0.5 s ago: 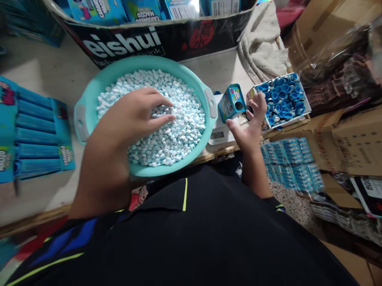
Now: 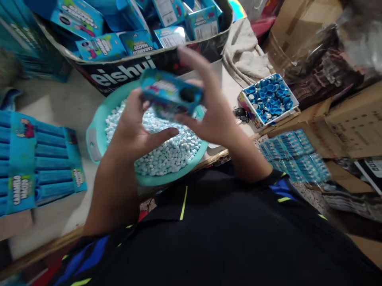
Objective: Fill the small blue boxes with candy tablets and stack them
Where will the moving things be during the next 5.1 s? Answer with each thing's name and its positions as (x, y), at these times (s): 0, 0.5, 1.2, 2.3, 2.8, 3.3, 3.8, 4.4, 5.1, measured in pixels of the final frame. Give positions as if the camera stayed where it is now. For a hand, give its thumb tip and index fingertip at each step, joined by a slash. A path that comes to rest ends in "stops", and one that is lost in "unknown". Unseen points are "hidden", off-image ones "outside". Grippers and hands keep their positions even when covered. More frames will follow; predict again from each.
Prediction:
small blue candy box: (171, 95) (129, 97) (150, 102) (159, 115) (154, 113) (146, 112) (147, 112) (151, 109) (209, 91)
left hand: (179, 130)/(160, 87) (157, 113)/(111, 86) (161, 113)/(142, 93) (156, 123)/(149, 101) (154, 122)/(146, 97) (147, 115)/(134, 94) (149, 117)/(136, 95) (153, 116)/(140, 95) (167, 134)/(166, 115)
right hand: (181, 108)/(179, 54) (158, 151)/(160, 124) (164, 134)/(165, 135) (146, 65)/(150, 73) (158, 56)/(161, 86) (165, 102)/(169, 109) (155, 114)/(151, 99) (158, 110)/(150, 91) (208, 97)/(223, 91)

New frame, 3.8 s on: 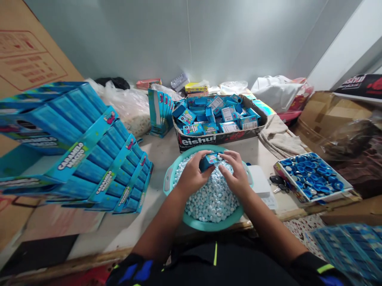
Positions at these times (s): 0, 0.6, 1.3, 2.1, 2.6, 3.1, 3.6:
small blue candy box: (210, 162) (212, 161) (256, 157) (263, 170) (263, 170) (265, 174) (221, 168)
left hand: (215, 166)/(212, 153) (217, 166)/(213, 153) (220, 181)/(221, 167) (223, 180)/(220, 178) (223, 176)/(221, 174) (222, 179)/(216, 176) (231, 147)/(230, 148)
right hand: (220, 165)/(218, 156) (221, 163)/(219, 151) (259, 162)/(270, 160) (287, 187)/(300, 181) (285, 189)/(298, 181) (266, 175)/(271, 169) (221, 161)/(219, 153)

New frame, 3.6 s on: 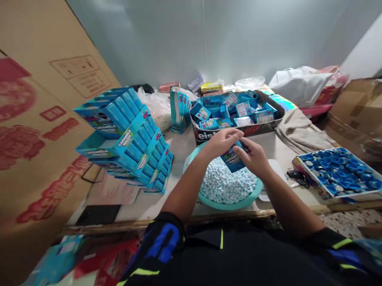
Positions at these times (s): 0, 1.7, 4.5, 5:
small blue candy box: (234, 156) (252, 138) hidden hidden
left hand: (242, 134)/(242, 137) (217, 131)/(226, 129) unknown
right hand: (233, 148)/(231, 142) (253, 147)/(267, 131) unknown

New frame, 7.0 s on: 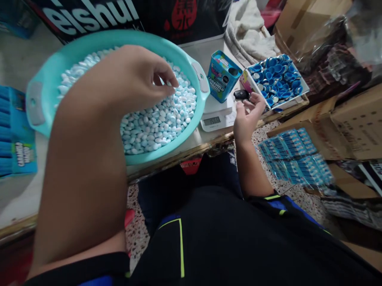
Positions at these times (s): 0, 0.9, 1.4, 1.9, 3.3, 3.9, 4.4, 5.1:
small blue candy box: (223, 76) (231, 55) (170, 46) (222, 73) (219, 83) stops
left hand: (172, 87)/(173, 89) (148, 69)/(159, 67) (147, 85)/(160, 77) (160, 94)/(163, 88) (170, 96)/(164, 94) (164, 94)/(164, 94) (205, 70)/(209, 69) (203, 75)/(196, 70)
right hand: (238, 106)/(252, 89) (221, 73)/(226, 47) (185, 65)/(158, 43) (213, 81)/(226, 75) (252, 92)/(251, 95) (250, 93)/(248, 95) (248, 90)/(246, 95) (252, 91)/(249, 95)

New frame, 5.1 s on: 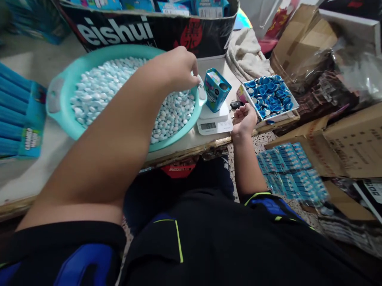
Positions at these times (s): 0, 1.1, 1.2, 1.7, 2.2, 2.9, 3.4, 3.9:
left hand: (203, 85)/(197, 81) (188, 85)/(187, 86) (195, 78)/(196, 79) (224, 77)/(230, 80) (215, 62)/(221, 59) (195, 84)/(185, 80) unknown

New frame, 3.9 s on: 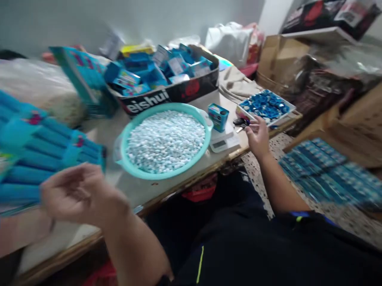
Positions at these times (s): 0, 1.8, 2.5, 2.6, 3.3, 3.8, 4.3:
small blue candy box: (218, 118) (119, 42) hidden hidden hidden hidden hidden
small blue candy box: (136, 91) (136, 91) (136, 91) (136, 91) (136, 91) (137, 95) (138, 99)
left hand: (107, 168)/(98, 142) outside outside outside outside outside outside
right hand: (244, 128)/(251, 116) (15, 36)/outside unknown

